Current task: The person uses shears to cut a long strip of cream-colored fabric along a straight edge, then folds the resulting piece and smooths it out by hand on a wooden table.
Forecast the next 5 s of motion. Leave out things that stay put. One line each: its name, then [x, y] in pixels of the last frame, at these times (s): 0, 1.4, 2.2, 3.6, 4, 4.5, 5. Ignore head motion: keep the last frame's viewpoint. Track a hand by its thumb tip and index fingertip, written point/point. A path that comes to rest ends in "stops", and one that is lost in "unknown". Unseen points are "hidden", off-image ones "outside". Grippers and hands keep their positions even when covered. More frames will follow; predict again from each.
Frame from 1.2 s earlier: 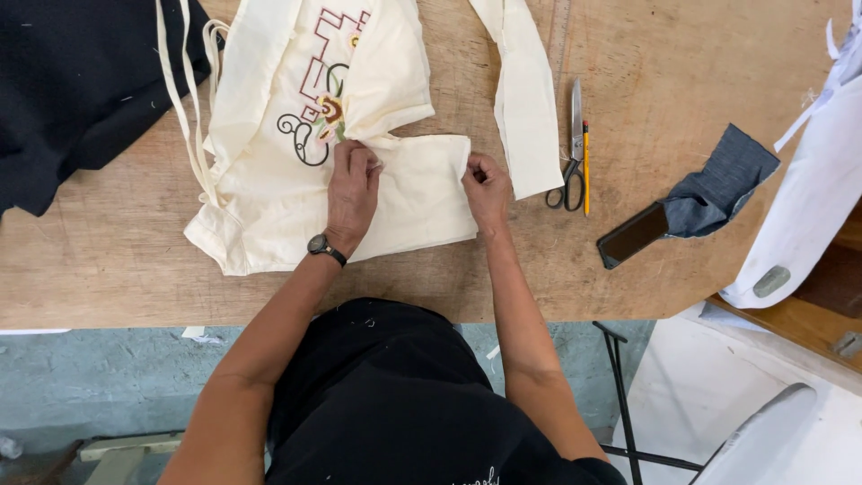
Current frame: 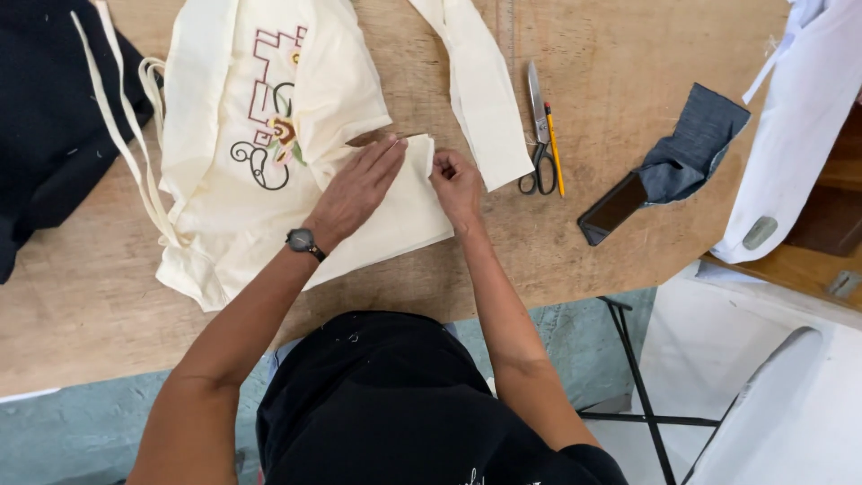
left hand: [394, 177]/[403, 155] [359, 148]/[350, 154] [357, 154]/[347, 142] [374, 174]/[392, 156] [374, 169]/[383, 157] [380, 173]/[397, 155] [414, 184]/[421, 156]
right hand: [432, 165]/[431, 164] [435, 170]/[436, 168] [438, 173]/[438, 169] [432, 126]/[429, 135] [409, 138]/[414, 136] [411, 140]/[418, 135] [444, 198]/[448, 197]

